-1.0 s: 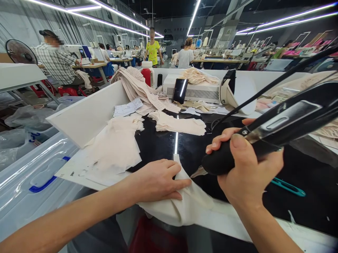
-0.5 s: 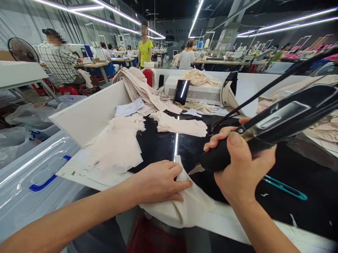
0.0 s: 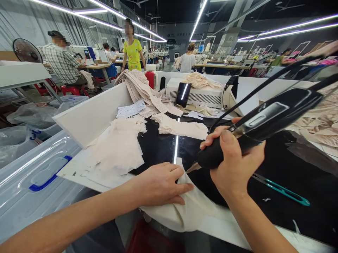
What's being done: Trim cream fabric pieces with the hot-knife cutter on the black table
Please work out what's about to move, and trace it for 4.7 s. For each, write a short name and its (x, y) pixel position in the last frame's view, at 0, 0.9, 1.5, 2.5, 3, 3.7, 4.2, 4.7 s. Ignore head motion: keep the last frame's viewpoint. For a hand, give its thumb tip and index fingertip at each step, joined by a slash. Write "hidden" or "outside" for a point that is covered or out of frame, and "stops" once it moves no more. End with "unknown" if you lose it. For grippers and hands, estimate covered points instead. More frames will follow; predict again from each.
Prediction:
teal thread snips: (283, 190) (283, 190) (283, 190) (257, 193) (239, 218) outside outside outside
cream fabric piece: (181, 209) (177, 205) (170, 197) (200, 232) outside outside outside outside
left hand: (184, 206)/(191, 186) (185, 188)/(187, 177) (174, 171)/(174, 173) (218, 215)/(199, 186) outside/(203, 223) outside outside outside
right hand: (217, 128)/(234, 128) (224, 124)/(241, 126) (236, 157)/(242, 145) (252, 189)/(250, 183) unknown

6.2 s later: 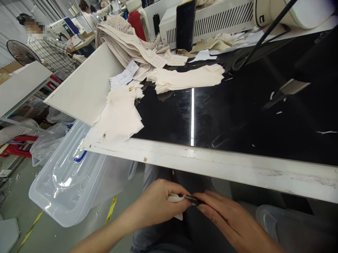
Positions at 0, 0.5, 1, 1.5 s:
left hand: (192, 201)/(193, 208) (192, 203)/(193, 209) (194, 205)/(196, 210) (194, 210)/(195, 215)

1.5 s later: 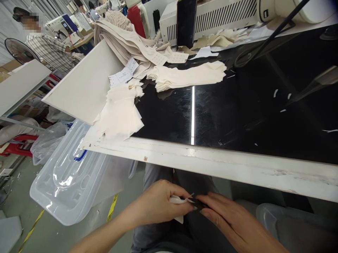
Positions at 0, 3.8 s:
cream fabric piece: (178, 204) (185, 67)
left hand: (194, 209)/(196, 213) (156, 51)/(157, 55)
right hand: (200, 205)/(187, 198) (213, 45)/(205, 57)

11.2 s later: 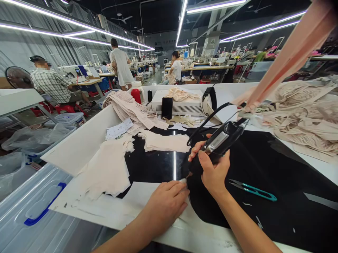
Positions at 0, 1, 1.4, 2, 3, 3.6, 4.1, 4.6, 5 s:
black hot-knife cutter: (215, 146) (219, 145) (217, 146) (215, 147) (214, 152) (228, 160) (245, 169) (241, 169) (234, 166)
cream fabric piece: (161, 197) (160, 196) (160, 196) (160, 197) (159, 196) (160, 190) (148, 186) (150, 188) (150, 187)
left hand: (188, 202)/(190, 193) (188, 200)/(189, 189) (188, 200)/(189, 190) (187, 200)/(189, 190) (191, 203)/(189, 194) (172, 189)/(171, 177) (172, 200)/(176, 193) (188, 213)/(189, 205) (188, 212)/(188, 202)
right hand: (195, 149)/(207, 142) (198, 147)/(209, 138) (195, 149)/(207, 142) (194, 149)/(205, 141) (188, 151)/(204, 143) unknown

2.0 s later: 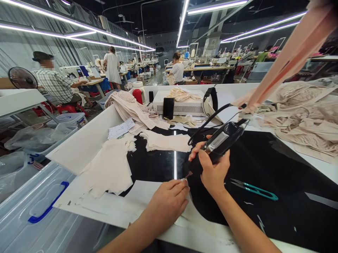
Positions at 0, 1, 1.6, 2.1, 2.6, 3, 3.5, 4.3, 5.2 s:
black hot-knife cutter: (217, 146) (216, 151) (230, 159) (247, 168) (243, 168) (236, 164) (235, 164) (237, 163) (237, 169)
cream fabric piece: (162, 195) (160, 195) (162, 189) (150, 184) (153, 187) (152, 186) (152, 186) (151, 186) (151, 183)
left hand: (189, 199)/(191, 189) (193, 202)/(191, 194) (173, 188)/(172, 176) (174, 199)/(178, 191) (190, 211)/(191, 203) (190, 211)/(190, 201) (188, 209)/(188, 199) (189, 211)/(188, 197) (177, 195)/(180, 196)

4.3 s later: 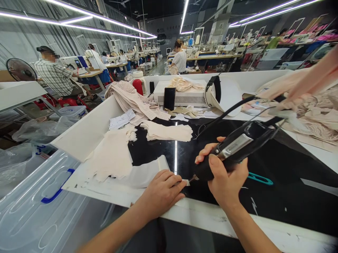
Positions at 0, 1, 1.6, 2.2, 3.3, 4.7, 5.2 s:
black hot-knife cutter: (234, 148) (234, 154) (221, 144) (217, 145) (229, 149) (230, 153) (231, 133)
cream fabric piece: (152, 172) (152, 170) (150, 171) (150, 171) (150, 171) (151, 171) (165, 170)
left hand: (187, 194)/(186, 182) (175, 180)/(179, 181) (179, 182)/(179, 182) (179, 182)/(179, 183) (178, 181)/(180, 183) (177, 181)/(180, 180) (160, 182)/(165, 181)
right hand: (205, 152)/(218, 141) (204, 156)/(218, 146) (196, 147)/(209, 138) (191, 148)/(205, 139) (202, 151)/(216, 142) (202, 153)/(215, 145) (205, 137)/(214, 136)

